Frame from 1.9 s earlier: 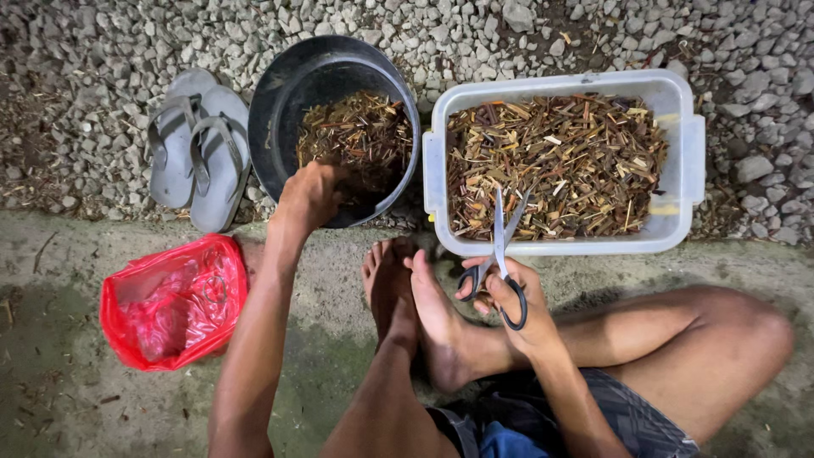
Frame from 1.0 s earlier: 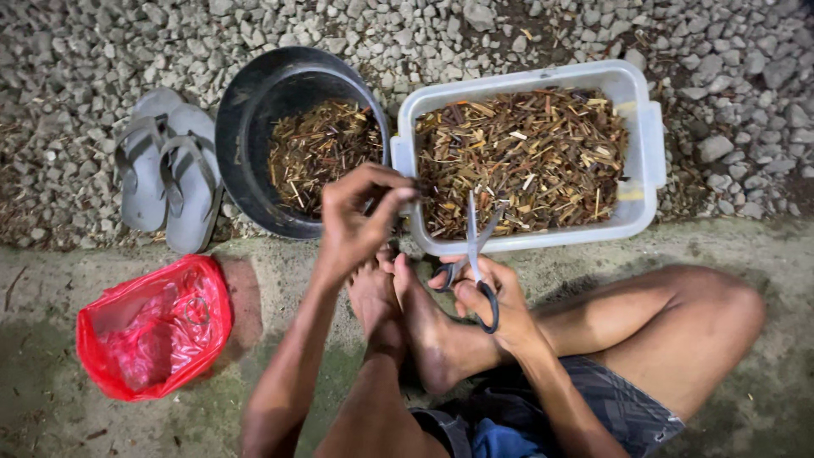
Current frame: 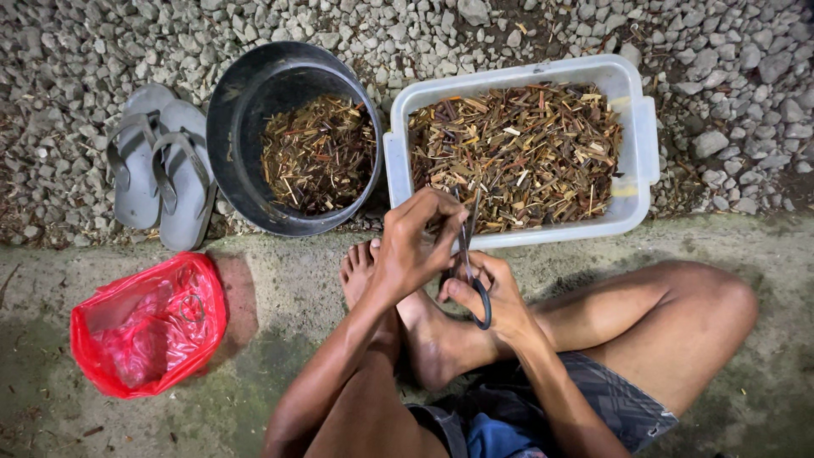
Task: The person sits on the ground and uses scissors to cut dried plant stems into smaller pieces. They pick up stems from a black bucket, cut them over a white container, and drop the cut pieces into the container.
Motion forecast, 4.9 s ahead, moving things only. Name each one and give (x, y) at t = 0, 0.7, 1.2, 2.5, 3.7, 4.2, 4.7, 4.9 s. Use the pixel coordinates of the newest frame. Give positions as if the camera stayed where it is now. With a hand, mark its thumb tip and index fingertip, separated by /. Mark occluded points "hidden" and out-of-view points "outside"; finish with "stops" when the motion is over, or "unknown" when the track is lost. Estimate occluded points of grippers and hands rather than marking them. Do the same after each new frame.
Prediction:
black-handled scissors: (466, 261) (462, 262) (461, 265) (484, 274) (482, 265) (479, 287) (467, 276) (465, 270)
dried plant stem: (463, 211) (450, 206) (450, 206) (409, 199) (419, 218) (435, 224) (447, 232) (449, 235)
left hand: (460, 216)/(451, 213) (445, 215)/(441, 202) (441, 210)/(440, 203) (398, 196)/(390, 194) (413, 222)/(408, 213) (431, 224)/(424, 223) (440, 232)/(434, 232) (443, 236)/(437, 235)
right hand: (447, 288)/(442, 272) (439, 288)/(449, 285) (448, 293)/(439, 276) (463, 311)/(503, 281) (465, 302)/(503, 264) (455, 318)/(464, 296) (449, 303)/(447, 285) (446, 299)/(450, 294)

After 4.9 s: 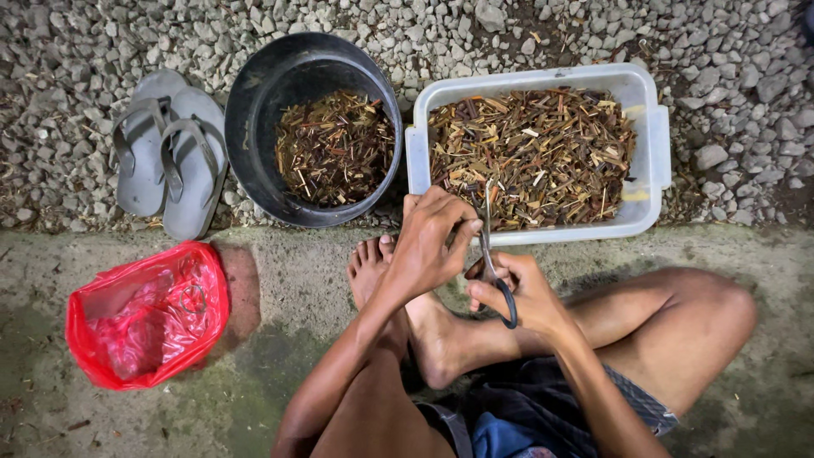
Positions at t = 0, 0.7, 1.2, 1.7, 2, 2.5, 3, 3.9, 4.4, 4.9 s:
black-handled scissors: (490, 262) (489, 261) (490, 257) (490, 254) (493, 257) (482, 278) (484, 260) (660, 290) (706, 294) (758, 298)
black bucket: (314, 130) (314, 130) (314, 130) (314, 130) (314, 130) (314, 130) (314, 130) (314, 130) (314, 130) (239, 111)
dried plant stem: (483, 224) (478, 215) (481, 210) (485, 214) (486, 209) (477, 202) (480, 209) hidden hidden hidden
left hand: (476, 225)/(471, 224) (472, 220)/(468, 217) (471, 222)/(472, 216) (474, 226)/(475, 221) (479, 214)/(476, 210) (473, 197)/(473, 186) (472, 211)/(471, 208) (304, 182)/(299, 153) (248, 170)/(214, 157) (240, 206)/(222, 199)
right hand: (471, 290)/(473, 285) (469, 286)/(479, 283) (469, 273)/(478, 282) (485, 267)/(471, 278) (493, 270)/(468, 272) (468, 309)/(460, 280) (466, 277)/(464, 280) (419, 259)/(379, 266) (413, 262)/(389, 258) (407, 272)/(380, 272)

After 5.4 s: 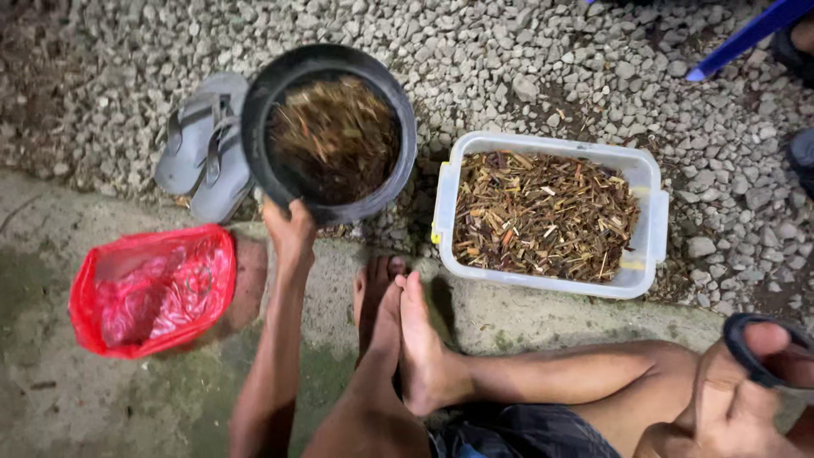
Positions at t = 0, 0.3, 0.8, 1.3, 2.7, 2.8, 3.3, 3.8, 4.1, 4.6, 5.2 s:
black-handled scissors: (778, 363) (733, 359) (662, 361) (605, 350) (612, 353) (611, 348) (608, 349) (592, 342) (538, 344) (507, 345) (497, 299)
black bucket: (328, 135) (319, 141) (344, 163) (324, 154) (307, 165) (307, 159) (315, 140) (341, 173) stops
left hand: (294, 196)/(289, 183) (291, 202)/(281, 190) (291, 214)/(290, 206) (285, 225)/(287, 220) (279, 230)/(261, 212) (285, 232)/(262, 212) (294, 213)/(268, 197) (274, 214)/(250, 187) (337, 213)/(336, 200) (333, 197)/(332, 193) (508, 246)/(498, 241)
right hand: (403, 273)/(351, 298) (420, 282)/(359, 299) (668, 385)/(614, 328) (594, 371)/(563, 327) (597, 371)/(569, 329) (596, 368)/(568, 327) (595, 367)/(566, 327) (584, 376)/(553, 319) (531, 398)/(516, 318) (485, 362)/(494, 340) (481, 323)/(479, 301)

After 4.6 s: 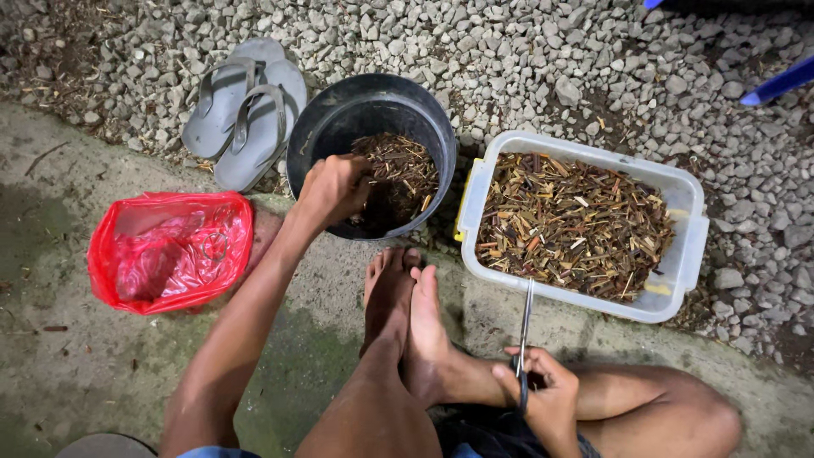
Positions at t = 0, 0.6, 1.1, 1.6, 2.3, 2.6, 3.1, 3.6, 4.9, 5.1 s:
black-handled scissors: (523, 354) (521, 306) (531, 302) (521, 293) (518, 314) (510, 316) (504, 313) (500, 304) (497, 312) (498, 312)
dried plant stem: hidden hidden hidden hidden hidden hidden (430, 140) (517, 242) hidden hidden
left hand: (365, 181)/(364, 176) (544, 254)/(535, 248) (538, 251)/(534, 249) (533, 251)/(526, 250) (445, 172)/(456, 167) (398, 151)/(405, 145) (414, 140)/(429, 151) (510, 244)/(505, 240) (397, 153)/(396, 151) (394, 150)/(392, 147)
right hand: (498, 368)/(510, 347) (501, 329)/(501, 306) (519, 318)/(509, 320) (516, 303)/(498, 310) (520, 324)/(486, 313) (506, 329)/(484, 315) (482, 331)/(482, 312) (480, 323)/(479, 314) (489, 325)/(472, 316) (488, 325)/(472, 317)

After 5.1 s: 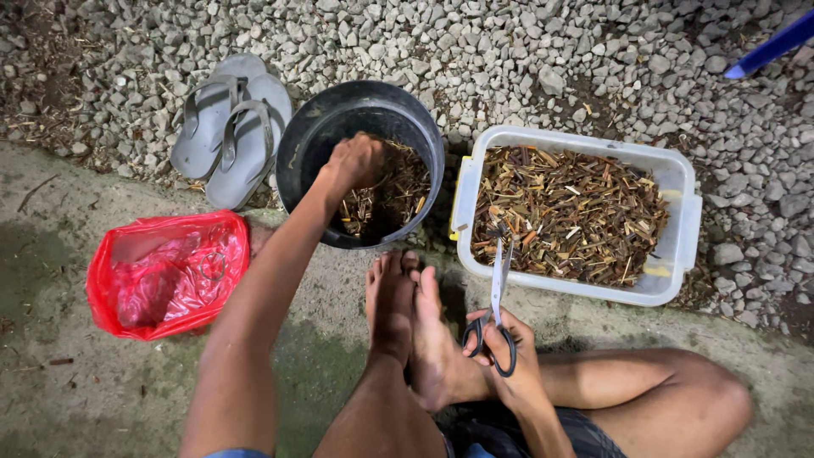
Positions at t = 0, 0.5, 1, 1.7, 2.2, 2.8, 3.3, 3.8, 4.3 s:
black-handled scissors: (496, 310) (491, 304) (497, 295) (498, 301) (494, 304) (488, 303) (514, 288) (518, 285) (511, 286)
dried plant stem: hidden (475, 217) (510, 229) hidden hidden hidden hidden hidden hidden
dried plant stem: hidden hidden hidden hidden hidden (470, 206) (519, 227) (524, 226) (523, 221)
left hand: (381, 156)/(378, 153) (461, 222)/(472, 214) (505, 233)/(502, 228) (369, 189)/(375, 177) (391, 199)/(402, 187) (451, 211)/(459, 205) (505, 227)/(501, 225) (512, 223)/(505, 222) (517, 223)/(514, 219)
right hand: (488, 324)/(471, 317) (479, 325)/(468, 304) (485, 305)/(477, 307) (495, 312)/(470, 304) (486, 314)/(470, 306) (472, 320)/(467, 298) (499, 303)/(492, 297) (512, 298)/(492, 299) (502, 304)/(487, 293)

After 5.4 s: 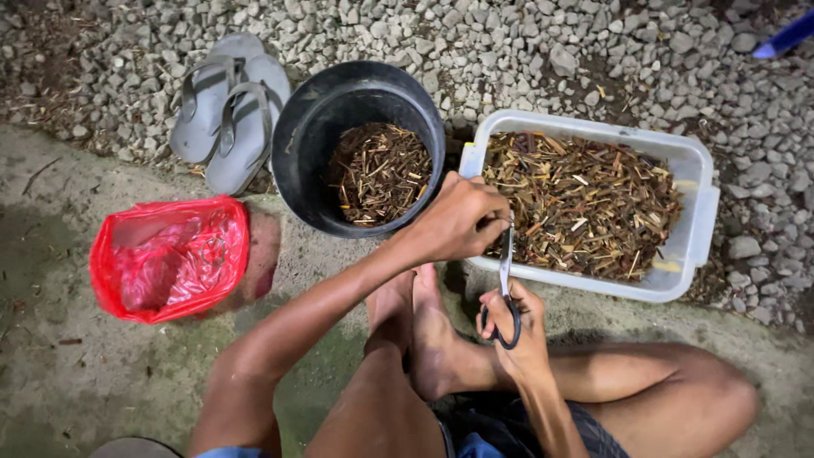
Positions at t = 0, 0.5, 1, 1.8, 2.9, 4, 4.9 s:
left hand: (502, 229)/(500, 225) (396, 147)/(398, 144) (351, 152)/(358, 153) (513, 207)/(510, 202) (514, 217)/(515, 217) (369, 143)/(373, 145) (381, 165)/(384, 158)
right hand: (493, 293)/(485, 298) (496, 303)/(477, 301) (487, 305)/(478, 305) (513, 308)/(481, 288) (498, 300)/(480, 288) (478, 300)/(481, 291) (480, 301)/(477, 291)

